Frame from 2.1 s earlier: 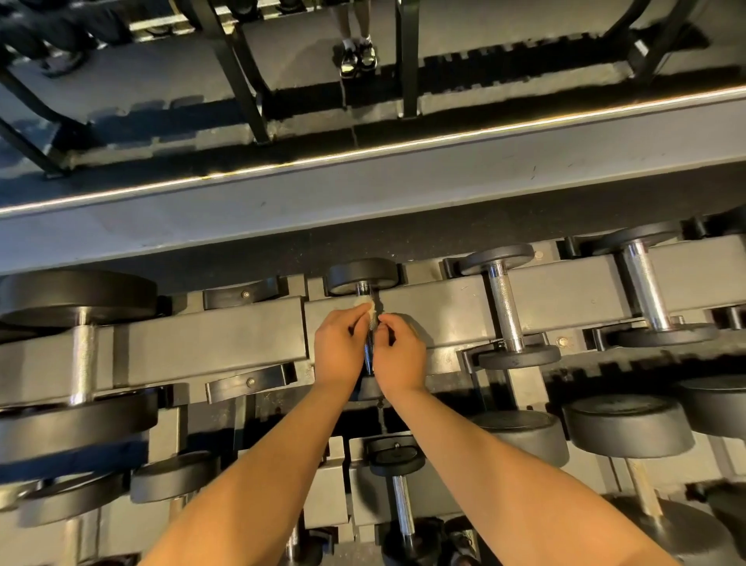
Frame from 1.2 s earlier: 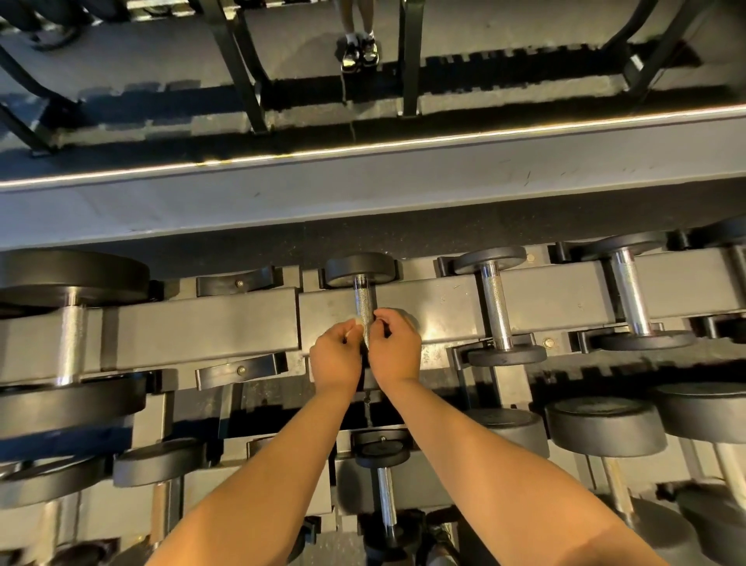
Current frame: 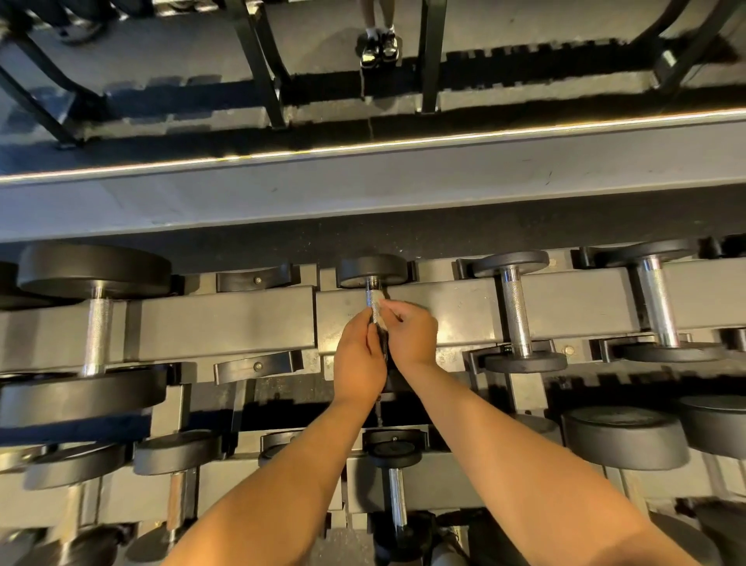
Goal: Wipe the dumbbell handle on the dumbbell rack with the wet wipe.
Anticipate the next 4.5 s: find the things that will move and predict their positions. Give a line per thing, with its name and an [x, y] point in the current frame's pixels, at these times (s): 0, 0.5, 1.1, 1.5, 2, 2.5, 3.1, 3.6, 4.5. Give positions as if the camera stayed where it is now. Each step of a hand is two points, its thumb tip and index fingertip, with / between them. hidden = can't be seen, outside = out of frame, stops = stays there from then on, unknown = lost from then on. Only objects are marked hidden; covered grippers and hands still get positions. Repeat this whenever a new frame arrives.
white wet wipe: [379, 308] [386, 318] [389, 318] [399, 322] [397, 343] [392, 343] [384, 346] [381, 338] [386, 370]
left hand: [368, 325]/[376, 306] [367, 327]/[372, 311] [367, 328]/[373, 311] [368, 329]/[372, 310] [367, 328]/[369, 311] [368, 340]/[375, 332] [367, 347]/[373, 340] [361, 352]/[368, 335] [377, 369]/[383, 359]
right hand: [387, 310]/[380, 299] [392, 313]/[387, 313] [397, 315]/[390, 309] [405, 317]/[392, 309] [400, 344]/[390, 335] [395, 341]/[385, 339] [385, 348]/[387, 347] [389, 340]/[384, 333] [393, 368]/[384, 362]

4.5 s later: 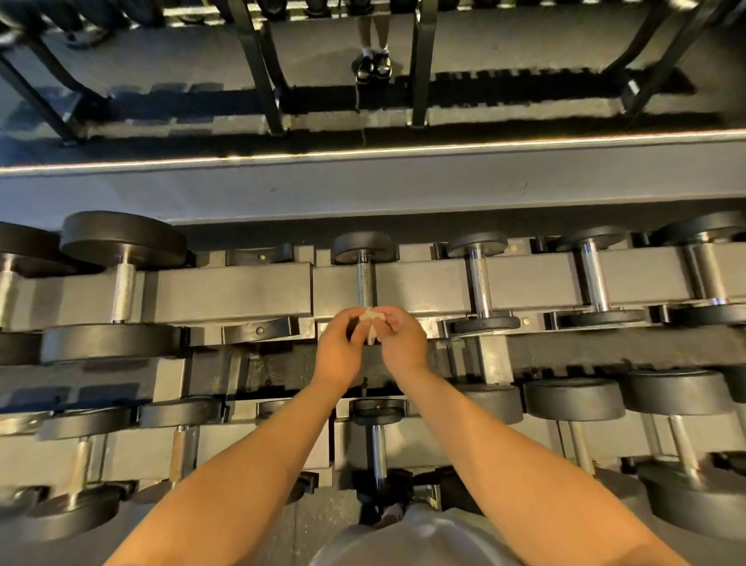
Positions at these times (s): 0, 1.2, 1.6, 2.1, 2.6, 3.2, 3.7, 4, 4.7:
white wet wipe: [372, 321] [397, 471] [387, 482] [393, 491] [388, 499] [372, 506] [376, 488] [374, 472] [371, 451]
left hand: [365, 320]/[369, 313] [390, 476]/[380, 469] [358, 496]/[375, 486] [381, 492]/[384, 489] [364, 487]/[369, 484] [352, 483]/[366, 480] [369, 489]/[369, 475] [364, 468]/[361, 467] [368, 457]/[372, 451]
right hand: [377, 320]/[370, 314] [398, 470]/[409, 454] [402, 478]/[408, 461] [414, 487]/[406, 467] [412, 501]/[400, 477] [382, 491]/[377, 478] [396, 492]/[386, 485] [381, 470]/[383, 473] [380, 450]/[369, 451]

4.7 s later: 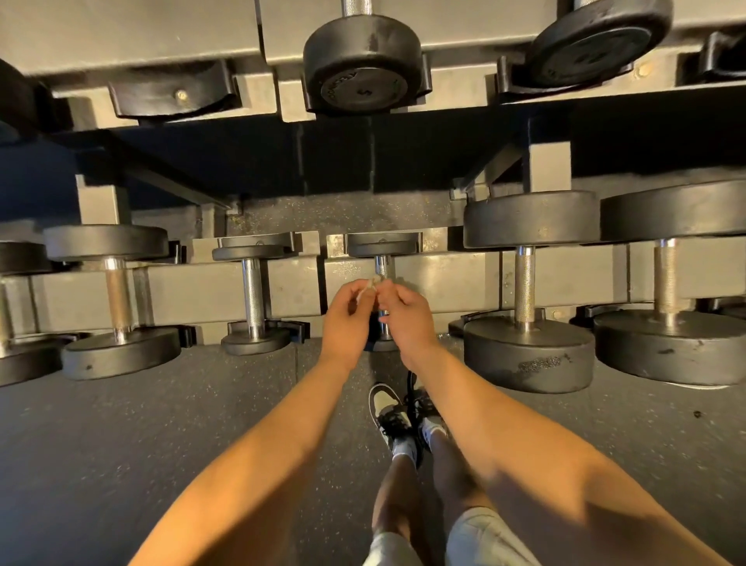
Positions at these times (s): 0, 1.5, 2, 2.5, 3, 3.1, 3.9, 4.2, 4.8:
white wet wipe: [373, 286] [385, 271] [386, 272] [386, 267] [389, 311] [390, 317] [389, 274] [385, 282] [387, 287]
left hand: [369, 294]/[374, 286] [378, 281]/[382, 269] [375, 282]/[383, 270] [375, 275]/[382, 263] [381, 319]/[386, 308] [381, 322]/[387, 313] [372, 297]/[373, 280] stops
right hand: [385, 283]/[371, 285] [394, 310]/[388, 287] [395, 307]/[389, 286] [401, 306]/[397, 287] [401, 324]/[395, 311] [401, 326]/[393, 313] [396, 279]/[387, 263] [393, 292]/[380, 279] [393, 294]/[385, 277]

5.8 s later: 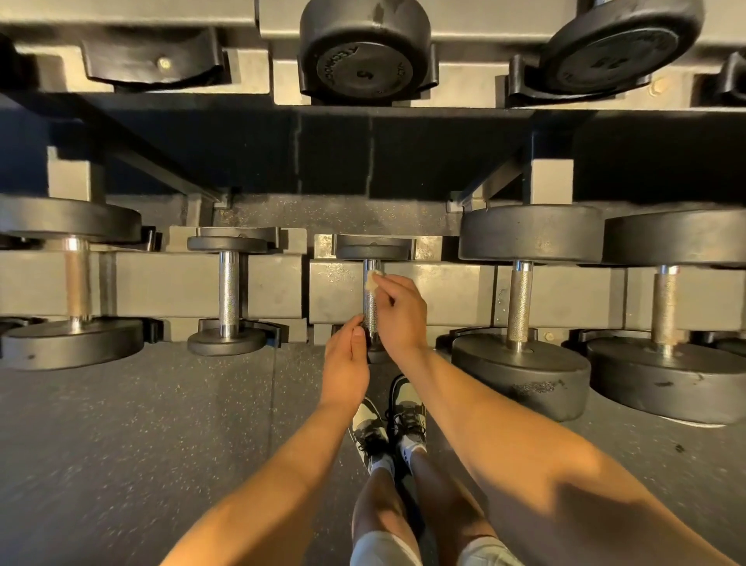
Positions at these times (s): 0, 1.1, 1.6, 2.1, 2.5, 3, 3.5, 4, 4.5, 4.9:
white wet wipe: [373, 281] [365, 322] [379, 306] [359, 315] [369, 294] [371, 282] [378, 283] [367, 315] [397, 291] [386, 328]
left hand: [356, 329]/[360, 312] [352, 323]/[356, 305] [355, 330]/[356, 310] [354, 317]/[358, 305] [363, 300]/[363, 284] [362, 283]/[363, 267] [363, 289]/[368, 275] [362, 331]/[368, 320] [367, 329]/[357, 298] [366, 326]/[365, 297]
right hand: [382, 291]/[374, 276] [380, 327]/[369, 317] [384, 321]/[380, 304] [369, 317]/[358, 311] [387, 299]/[381, 296] [397, 299]/[385, 293] [393, 302]/[383, 288] [389, 321]/[379, 312] [395, 292]/[390, 280] [386, 321]/[380, 315]

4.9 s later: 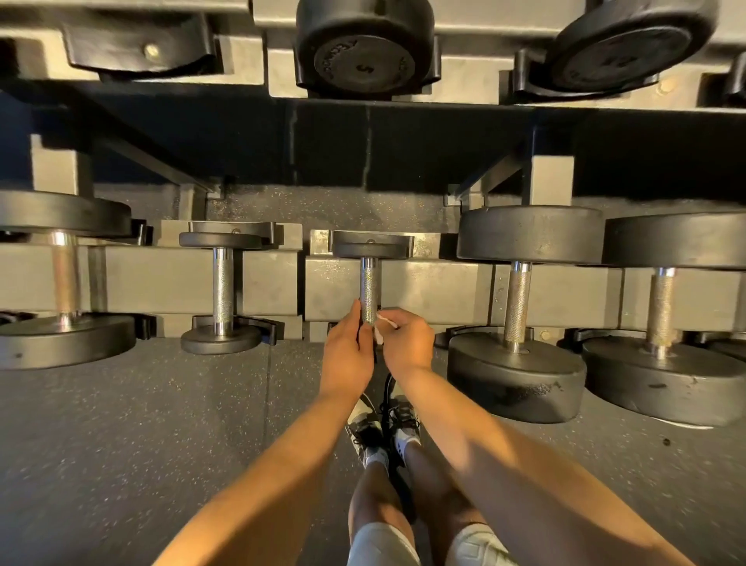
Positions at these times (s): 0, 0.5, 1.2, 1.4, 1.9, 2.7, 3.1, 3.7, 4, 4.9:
white wet wipe: [382, 327] [384, 328] [386, 311] [376, 313] [374, 333] [357, 330] [364, 327] [437, 313] [547, 279] outside
left hand: [363, 325]/[362, 296] [363, 326]/[360, 299] [358, 331]/[354, 306] [361, 345]/[350, 317] [363, 348]/[351, 320] [352, 331]/[363, 322] [358, 330]/[361, 317] [420, 313]/[429, 291] [530, 267]/[530, 245] outside
right hand: [383, 320]/[377, 313] [388, 325]/[380, 320] [392, 304]/[390, 299] [379, 303]/[379, 301] [381, 327]/[377, 325] [381, 335]/[373, 317] [391, 333]/[381, 317] [440, 321]/[431, 305] [583, 295]/[569, 262] outside

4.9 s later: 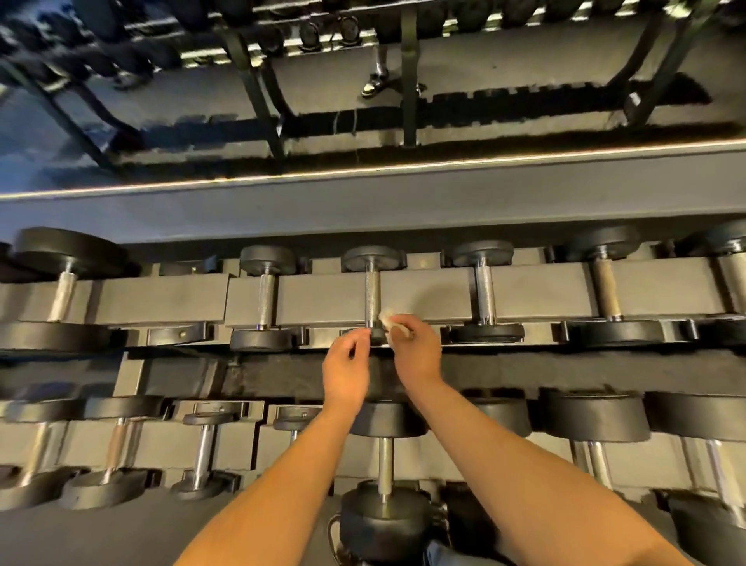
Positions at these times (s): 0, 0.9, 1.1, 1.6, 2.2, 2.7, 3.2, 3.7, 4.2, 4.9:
white wet wipe: [390, 326] [378, 271] [379, 285] [373, 288] [375, 275] [375, 283] [370, 321] [356, 302] [366, 284] [370, 293]
left hand: [364, 339]/[372, 333] [362, 294]/[365, 285] [360, 294]/[362, 286] [359, 294]/[363, 286] [360, 294]/[364, 287] [357, 304]/[362, 296] [353, 321]/[355, 313] [353, 297]/[356, 290] [364, 287]/[368, 275] [361, 294]/[366, 282]
right hand: [397, 333]/[389, 324] [377, 280]/[373, 270] [377, 291]/[370, 284] [377, 299]/[370, 288] [381, 283]/[372, 271] [381, 288]/[372, 271] [385, 324]/[365, 321] [365, 303]/[354, 296] [381, 299]/[375, 285] [379, 298]/[374, 283]

